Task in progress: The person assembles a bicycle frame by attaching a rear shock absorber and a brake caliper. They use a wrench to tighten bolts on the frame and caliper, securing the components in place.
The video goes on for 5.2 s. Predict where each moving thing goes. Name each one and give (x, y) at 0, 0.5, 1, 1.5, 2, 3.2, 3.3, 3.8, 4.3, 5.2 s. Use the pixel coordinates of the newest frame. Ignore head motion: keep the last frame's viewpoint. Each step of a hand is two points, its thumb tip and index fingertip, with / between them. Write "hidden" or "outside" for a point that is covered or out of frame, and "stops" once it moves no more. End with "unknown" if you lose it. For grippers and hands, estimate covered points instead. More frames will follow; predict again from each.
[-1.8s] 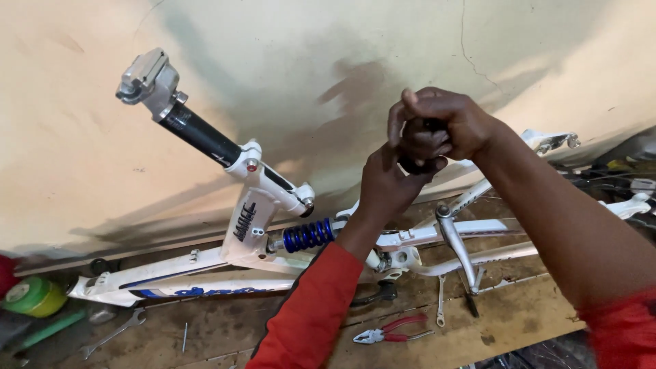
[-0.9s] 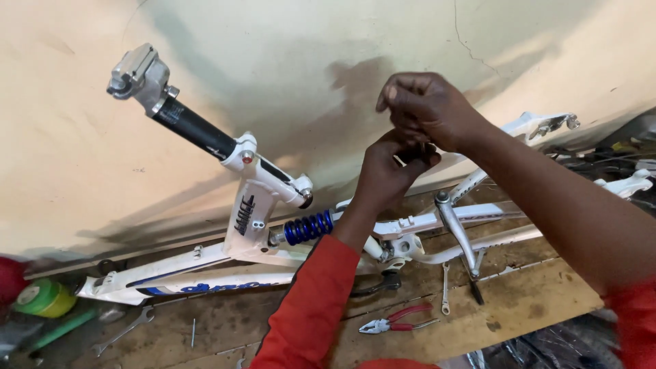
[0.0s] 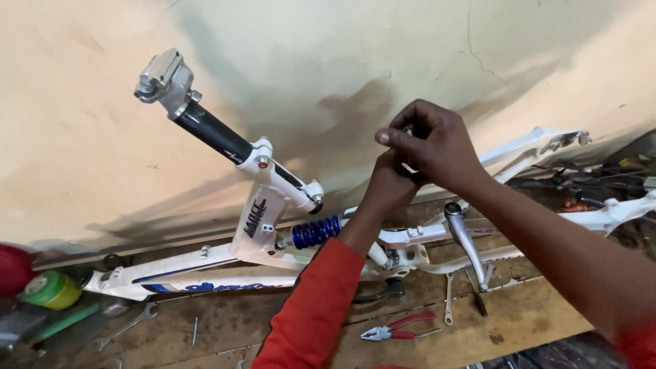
folding hex key multi-tool: (413, 131) (428, 146) (428, 141) (426, 149) (424, 141) (510, 138) (553, 192) (451, 261) (416, 284) (447, 308)
black brake arm: hidden hidden hidden hidden hidden (424, 140) (425, 140) (427, 140) (428, 138) (439, 164)
left hand: (435, 166)/(421, 156) (435, 169)/(424, 159) (437, 172)/(429, 161) (434, 161)/(431, 160) (439, 165)/(433, 153) (441, 162)/(441, 163) (438, 162)/(439, 164) (445, 159)/(432, 148) (443, 157)/(427, 155) (449, 163)/(453, 157)
right hand: (382, 135)/(393, 130) (402, 111)/(391, 127) (420, 91)/(405, 123) (393, 155)/(411, 127) (382, 123)/(379, 151) (487, 109)/(527, 141) (558, 171)/(528, 192) (427, 288)/(425, 285) (423, 300)/(409, 278) (486, 222)/(484, 206)

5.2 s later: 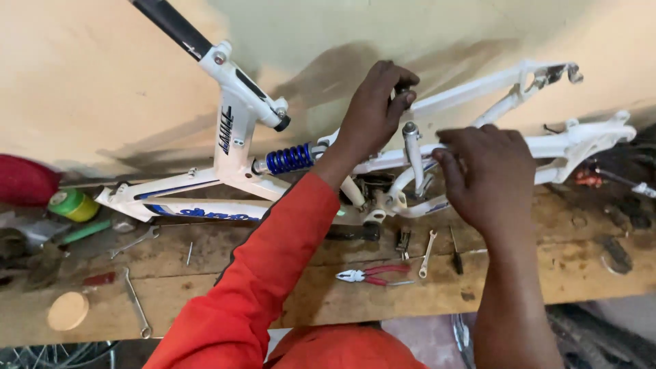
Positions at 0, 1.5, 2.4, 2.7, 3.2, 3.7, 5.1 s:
left hand: (409, 91)/(415, 86) (402, 93)/(390, 89) (404, 89)/(399, 89) (408, 93)/(390, 102) (404, 93)/(398, 90) (405, 87)/(404, 88) (414, 86)/(402, 87)
right hand: (436, 149)/(439, 136) (425, 152)/(435, 166) (425, 154)/(424, 148) (425, 153)/(424, 146) (426, 154)/(424, 146) (422, 151)/(431, 160) (428, 150)/(426, 143)

